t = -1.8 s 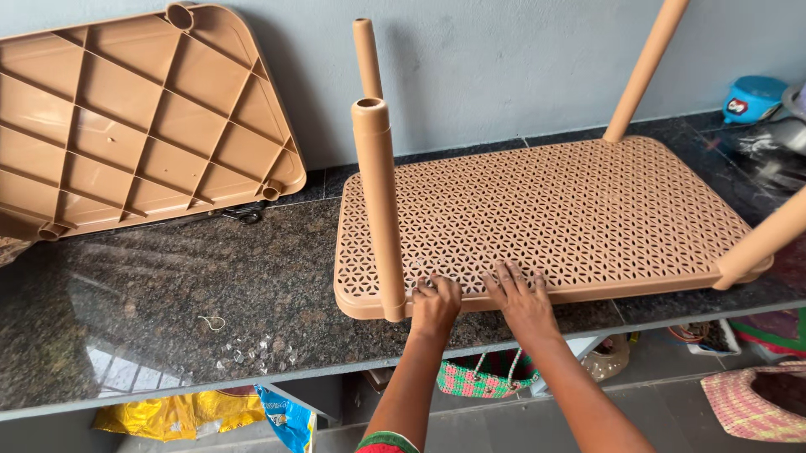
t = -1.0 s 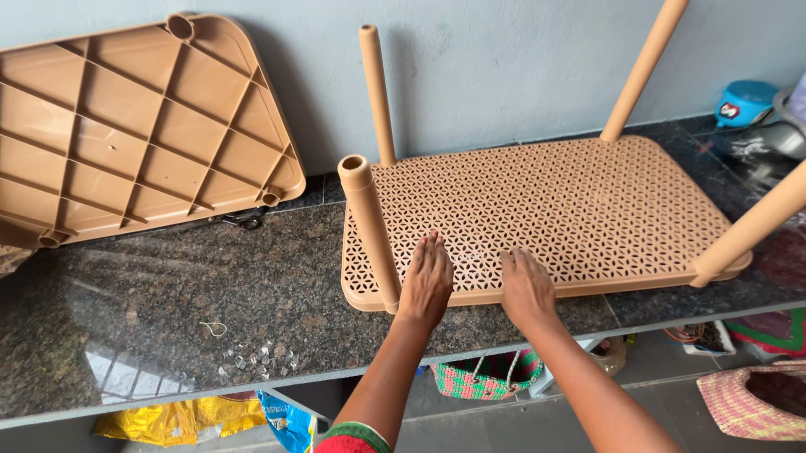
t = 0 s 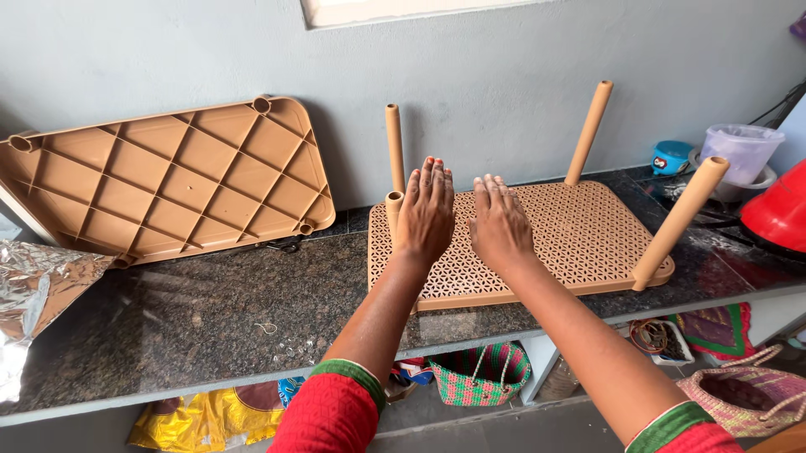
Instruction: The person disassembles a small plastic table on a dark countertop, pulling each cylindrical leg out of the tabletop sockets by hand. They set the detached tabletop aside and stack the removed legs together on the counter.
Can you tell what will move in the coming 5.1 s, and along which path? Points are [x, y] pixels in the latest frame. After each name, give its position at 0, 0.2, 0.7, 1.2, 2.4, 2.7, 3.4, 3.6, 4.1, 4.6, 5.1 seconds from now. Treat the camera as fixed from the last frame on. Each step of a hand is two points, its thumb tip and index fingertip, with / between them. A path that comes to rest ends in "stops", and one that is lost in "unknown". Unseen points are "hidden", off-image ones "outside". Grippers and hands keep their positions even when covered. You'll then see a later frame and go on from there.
left hand: [448, 201]/[444, 167] [455, 196]/[446, 156] [495, 168]/[483, 124] [530, 145]/[518, 104] [543, 112]/[537, 79] [549, 108]/[544, 76] [580, 112]/[583, 88] [585, 117]/[587, 92] [609, 120]/[607, 98] [613, 118]/[612, 118] [600, 111]/[601, 104]
right hand: [474, 220]/[482, 180] [477, 207]/[489, 164] [519, 175]/[530, 130] [550, 147]/[561, 103] [558, 106]/[571, 71] [570, 99]/[586, 67] [584, 118]/[602, 97] [581, 121]/[603, 101] [576, 126]/[589, 127] [577, 130]/[583, 124] [563, 136]/[577, 121]

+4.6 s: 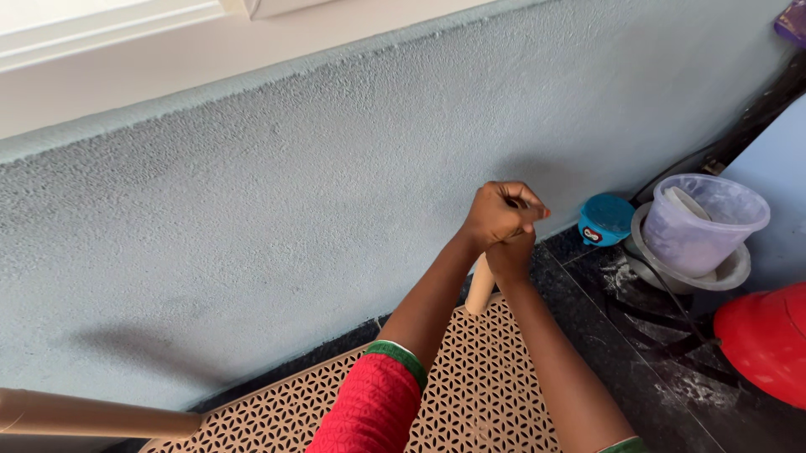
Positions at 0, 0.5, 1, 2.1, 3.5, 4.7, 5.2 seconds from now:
tan cylindrical plastic leg: [494, 257] [488, 253] [491, 252] [488, 257] [484, 263] stops
left hand: [544, 212]/[542, 208] [520, 196]/[520, 178] [532, 199]/[525, 188] [533, 230]/[519, 222] [527, 237]/[513, 226] [528, 232]/[510, 228] [526, 234]/[514, 233]
right hand: [484, 222]/[492, 208] [461, 231]/[481, 198] [475, 221]/[480, 208] [479, 231]/[493, 215] [470, 245]/[481, 240] [468, 250]/[478, 241] [465, 256]/[473, 252]

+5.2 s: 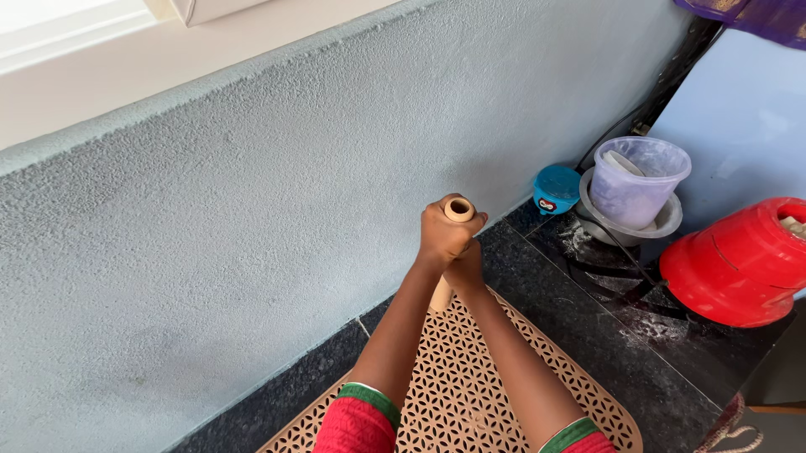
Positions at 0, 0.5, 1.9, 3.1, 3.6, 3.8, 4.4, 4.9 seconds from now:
tan cylindrical plastic leg: [448, 257] [450, 255] [443, 249] [440, 245] [440, 244] [442, 243] [434, 203] [481, 223]
left hand: [485, 216]/[474, 217] [487, 216]/[474, 214] [476, 214]/[453, 203] [459, 217]/[434, 201] [465, 219]/[435, 195] [465, 207]/[424, 199] [443, 192]/[404, 167] [399, 243]/[405, 210]
right hand: [432, 249]/[439, 243] [428, 246]/[443, 230] [426, 239]/[431, 226] [430, 232]/[430, 230] [434, 222]/[427, 219] [427, 241]/[424, 225] [424, 219]/[450, 194] [449, 242]/[431, 209]

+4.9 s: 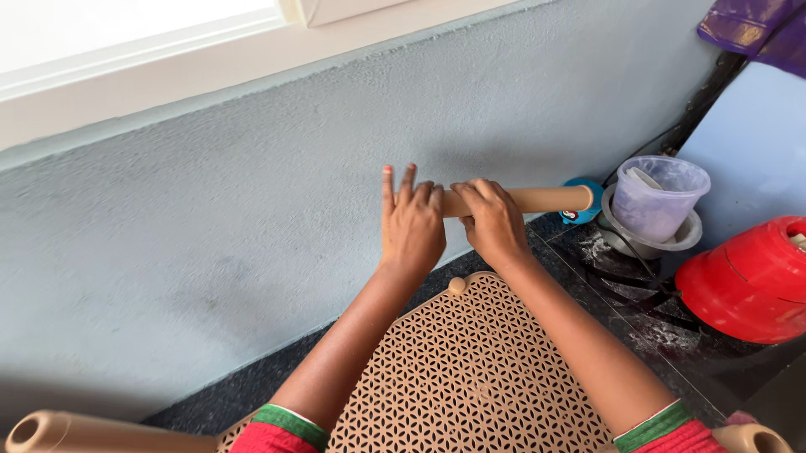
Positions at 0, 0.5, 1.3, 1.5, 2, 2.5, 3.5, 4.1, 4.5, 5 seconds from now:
tan cylindrical plastic leg: [494, 201] [462, 197] [296, 261] [208, 300] outside outside outside outside outside outside
left hand: [427, 210]/[435, 185] [395, 221]/[397, 186] [245, 283]/[244, 234] [164, 321]/[159, 269] outside outside outside outside outside outside
right hand: [467, 218]/[455, 188] [450, 209]/[437, 177] [321, 247]/[292, 218] [251, 284]/[210, 253] [30, 383]/outside outside outside outside outside outside

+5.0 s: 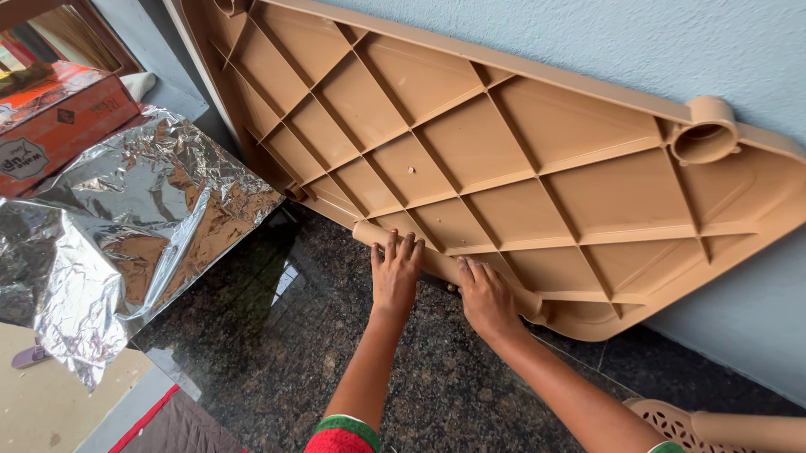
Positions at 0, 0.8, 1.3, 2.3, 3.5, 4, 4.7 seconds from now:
tan cylindrical plastic leg: [446, 267] [451, 278] [436, 284] [437, 317] stops
tan cylindrical plastic leg: [756, 432] [756, 432] [756, 432] [756, 432] [756, 432] [756, 432] [803, 376]
left hand: [406, 268]/[417, 236] [438, 315]/[450, 291] [412, 316]/[423, 294] [444, 282]/[450, 239] outside outside outside
right hand: [464, 286]/[463, 260] [465, 293]/[462, 269] [449, 301]/[450, 276] [496, 291]/[487, 248] outside outside outside

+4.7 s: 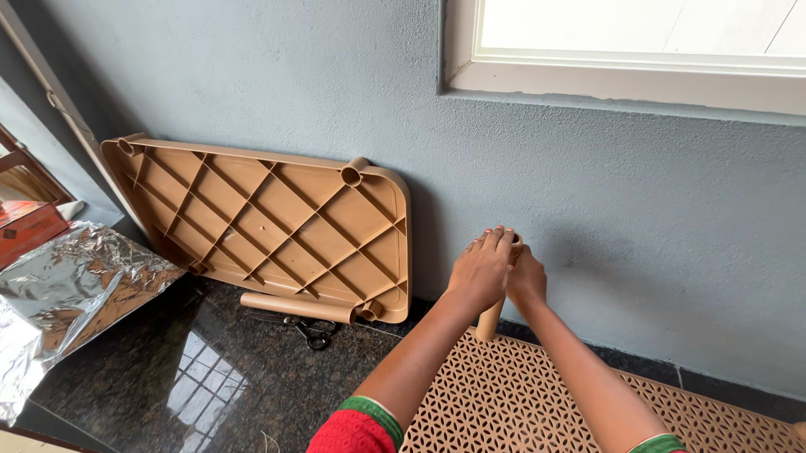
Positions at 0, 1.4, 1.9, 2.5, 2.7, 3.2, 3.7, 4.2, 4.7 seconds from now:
tan cylindrical plastic leg: [499, 289] [515, 290] [513, 292] [511, 295] [511, 295] [509, 298] [513, 298] [510, 300] [506, 299]
left hand: [506, 267]/[505, 231] [532, 257]/[528, 234] [532, 263]/[527, 237] [534, 259]/[520, 239] [533, 260]/[524, 239] [537, 266]/[530, 255] [541, 260]/[526, 249] [540, 264]/[527, 253] [538, 270]/[527, 264]
right hand: [502, 263]/[512, 253] [506, 257]/[518, 257] [508, 260]/[513, 264] [499, 265]/[507, 261] [501, 263]/[507, 263] [501, 270]/[516, 266] [500, 275]/[505, 274] [506, 276]/[511, 277] [494, 273]/[510, 263]

